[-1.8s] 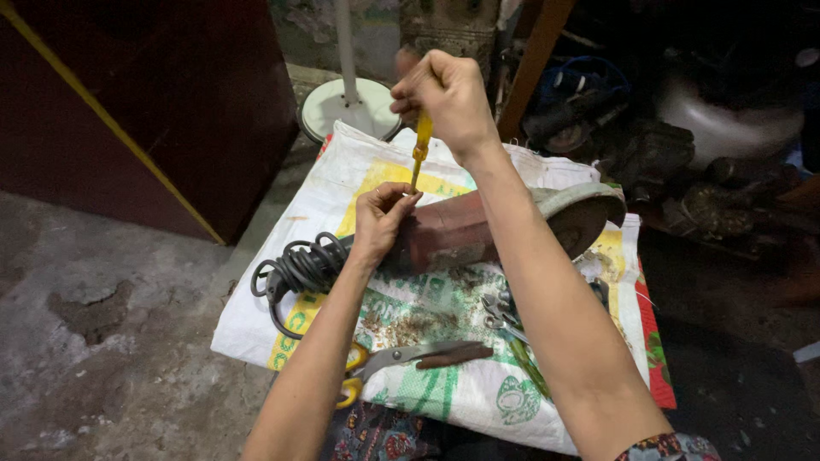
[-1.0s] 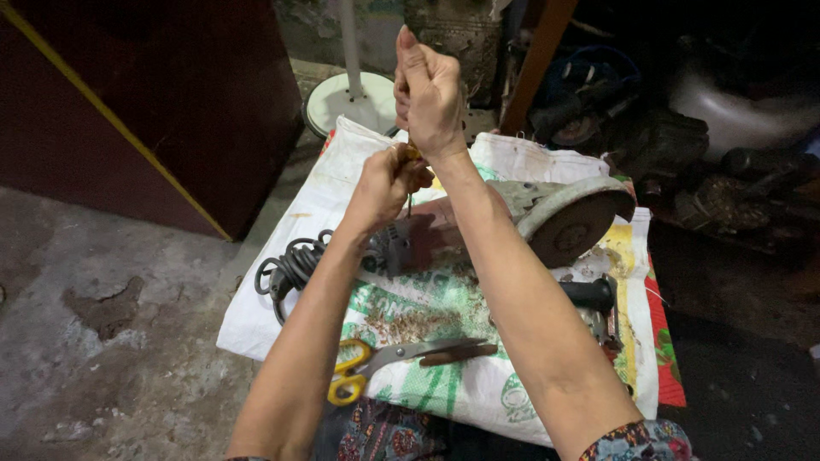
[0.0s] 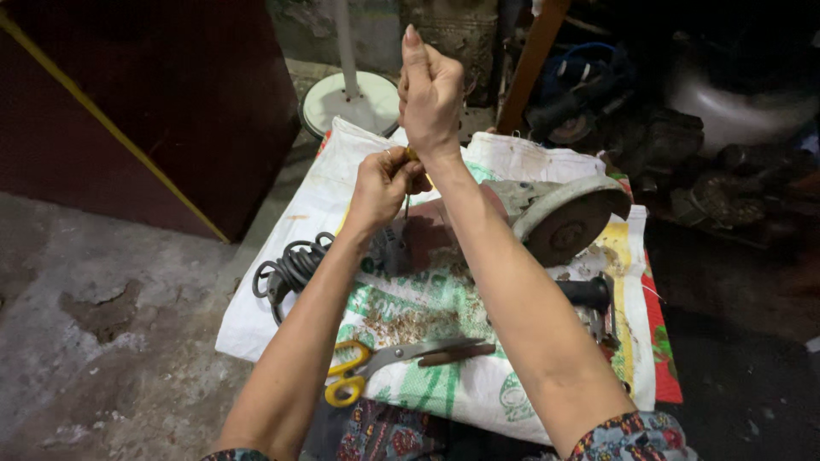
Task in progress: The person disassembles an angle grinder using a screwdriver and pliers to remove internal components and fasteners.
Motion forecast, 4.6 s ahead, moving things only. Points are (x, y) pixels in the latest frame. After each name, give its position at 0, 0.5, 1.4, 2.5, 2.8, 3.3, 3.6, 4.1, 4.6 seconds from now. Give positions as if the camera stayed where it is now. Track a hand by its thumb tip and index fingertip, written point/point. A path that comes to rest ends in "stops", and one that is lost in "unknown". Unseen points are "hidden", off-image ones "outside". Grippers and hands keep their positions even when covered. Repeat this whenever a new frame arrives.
left hand: (419, 164)/(427, 166) (417, 160)/(425, 165) (416, 160)/(421, 164) (432, 180)/(444, 158) (446, 184)/(435, 170) (456, 141)/(448, 152) (432, 133)/(430, 148) (438, 153)/(430, 149) (446, 171)/(439, 157)
right hand: (416, 36)/(411, 92) (408, 31)/(411, 88) (402, 30)/(415, 86) (432, 43)/(433, 101) (421, 51)/(433, 109) (426, 44)/(434, 100) (387, 46)/(414, 99) (404, 36)/(404, 89) (427, 35)/(433, 96)

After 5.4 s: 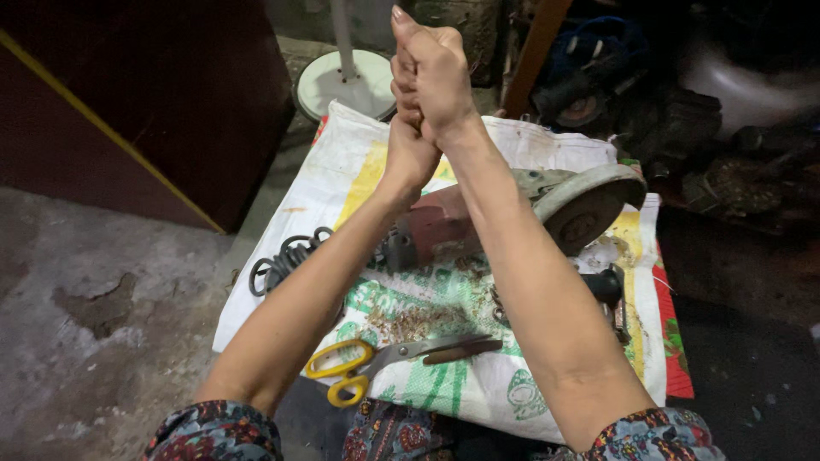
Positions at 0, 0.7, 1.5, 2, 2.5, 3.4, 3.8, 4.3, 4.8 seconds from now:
yellow-handled screwdriver: hidden hidden (415, 137) (419, 141) (414, 145) (407, 152) (399, 141) (402, 144) (407, 146)
left hand: (447, 118)/(444, 112) (444, 138)/(440, 140) (435, 138)/(437, 148) (444, 160)/(436, 149) (446, 123)/(436, 101) (442, 170)/(426, 166) (432, 137)/(429, 130) (422, 127)/(428, 122) (427, 149)/(420, 143)
right hand: (399, 11)/(423, 72) (411, 32)/(406, 89) (425, 27)/(421, 81) (415, 28)/(434, 91) (405, 32)/(400, 80) (382, 55)/(415, 97) (405, 39)/(403, 83) (380, 27)/(386, 80) (370, 51)/(406, 97)

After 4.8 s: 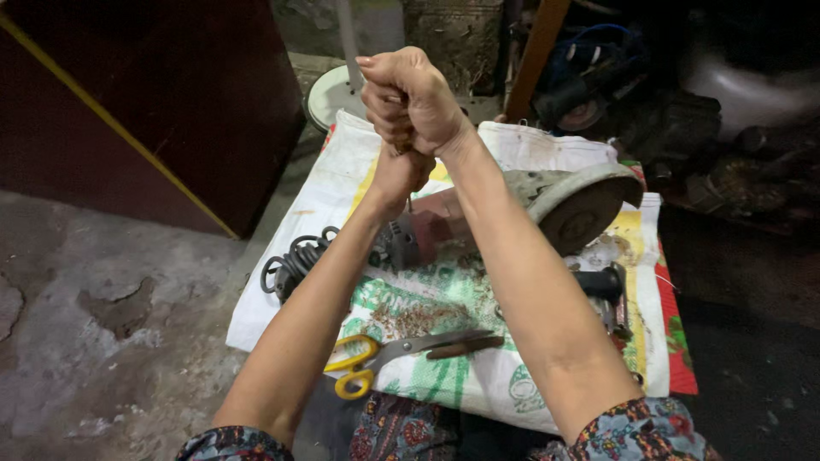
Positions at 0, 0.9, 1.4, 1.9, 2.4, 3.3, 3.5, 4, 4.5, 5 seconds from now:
yellow-handled screwdriver: (409, 149) (411, 167) (407, 166) (403, 167) (403, 166) (416, 157) (435, 165) (428, 165) stops
left hand: (429, 152)/(423, 146) (436, 174)/(435, 161) (435, 170)/(431, 158) (435, 171)/(426, 129) (432, 171)/(429, 138) (442, 176)/(440, 174) (457, 197)/(445, 196) (441, 166)/(430, 156) (448, 206)/(430, 184) (437, 185)/(424, 169)
right hand: (373, 60)/(407, 102) (400, 81)/(406, 129) (400, 75)/(407, 121) (404, 74)/(405, 119) (392, 79)/(401, 119) (392, 103)/(408, 127) (429, 96)/(435, 147) (415, 95)/(420, 126) (411, 76)/(406, 132) (391, 74)/(394, 112)

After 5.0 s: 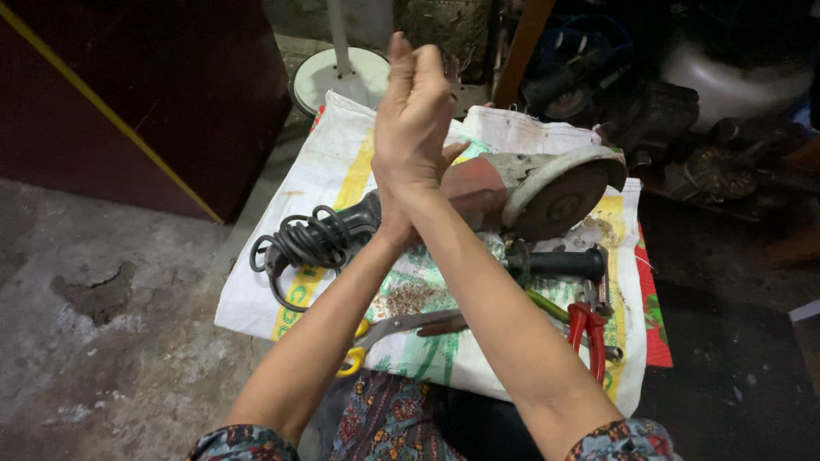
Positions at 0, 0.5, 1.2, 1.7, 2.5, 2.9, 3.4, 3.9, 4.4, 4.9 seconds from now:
yellow-handled screwdriver: (427, 146) (429, 143) (414, 134) (423, 142) (439, 155) (427, 147) (411, 136) (416, 135) (422, 139) (420, 143)
left hand: (438, 170)/(426, 153) (447, 180)/(447, 152) (454, 161)/(435, 145) (447, 144)/(437, 142) (448, 189)/(449, 163) (458, 160)/(442, 154) (442, 176)/(428, 156) (455, 147)/(442, 138) (458, 156)/(450, 140) (456, 147)/(448, 140)
right hand: (398, 50)/(398, 92) (418, 30)/(437, 95) (385, 42)/(388, 87) (410, 20)/(399, 58) (437, 54)/(425, 94) (444, 37)/(429, 71) (373, 60)/(369, 88) (418, 28)/(406, 60) (399, 42)/(401, 82) (420, 33)/(426, 99)

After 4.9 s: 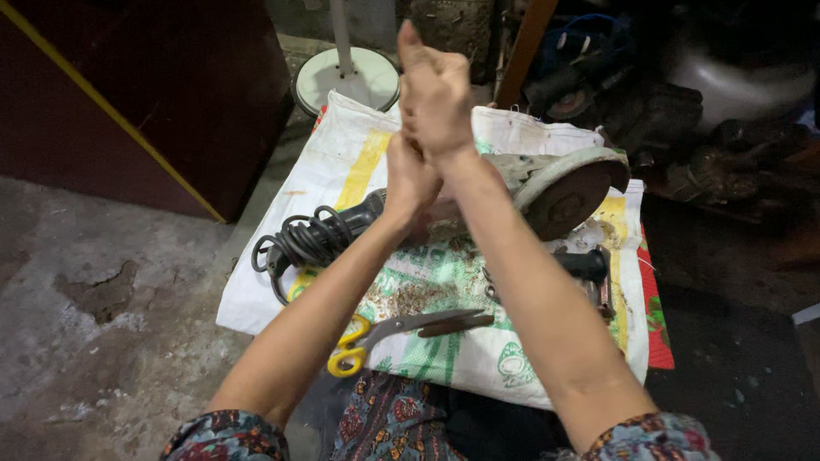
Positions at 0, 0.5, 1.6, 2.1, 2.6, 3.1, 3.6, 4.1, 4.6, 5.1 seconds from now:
yellow-handled screwdriver: (415, 143) (412, 147) hidden (429, 156) (419, 141) (409, 148) (404, 148) (404, 150) (403, 136) (429, 153)
left hand: (451, 147)/(443, 140) (444, 163)/(421, 158) (453, 185)/(434, 165) (446, 194)/(438, 172) (451, 166)/(445, 156) (442, 161)/(435, 160) (439, 160)/(434, 158) (432, 151)/(433, 155) (435, 164)/(416, 158) (442, 183)/(429, 164)
right hand: (413, 33)/(420, 100) (398, 63)/(399, 92) (422, 51)/(422, 115) (444, 57)/(447, 116) (433, 26)/(426, 92) (405, 37)/(406, 99) (399, 36)/(400, 97) (400, 36)/(401, 97) (371, 32)/(380, 86) (426, 47)/(446, 103)

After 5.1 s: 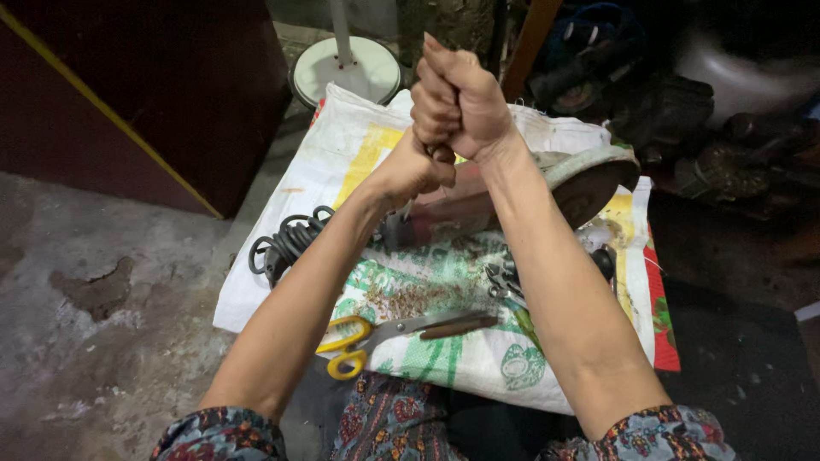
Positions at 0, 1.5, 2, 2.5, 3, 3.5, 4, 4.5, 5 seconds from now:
yellow-handled screwdriver: (436, 149) (409, 145) (409, 143) (409, 141) (410, 138) (409, 151) (425, 155) stops
left hand: (449, 179)/(436, 160) (435, 143)/(432, 148) (450, 149)/(443, 154) (436, 150)/(432, 148) (431, 152)/(417, 156) (442, 156)/(437, 154) (447, 171)/(447, 132) (457, 163)/(441, 156) (440, 158)/(425, 165)
right hand: (435, 36)/(455, 96) (395, 25)/(409, 90) (436, 18)/(430, 88) (432, 33)/(420, 86) (385, 40)/(399, 100) (397, 30)/(414, 102) (461, 27)/(445, 96) (432, 39)/(421, 97) (415, 42)/(432, 113)

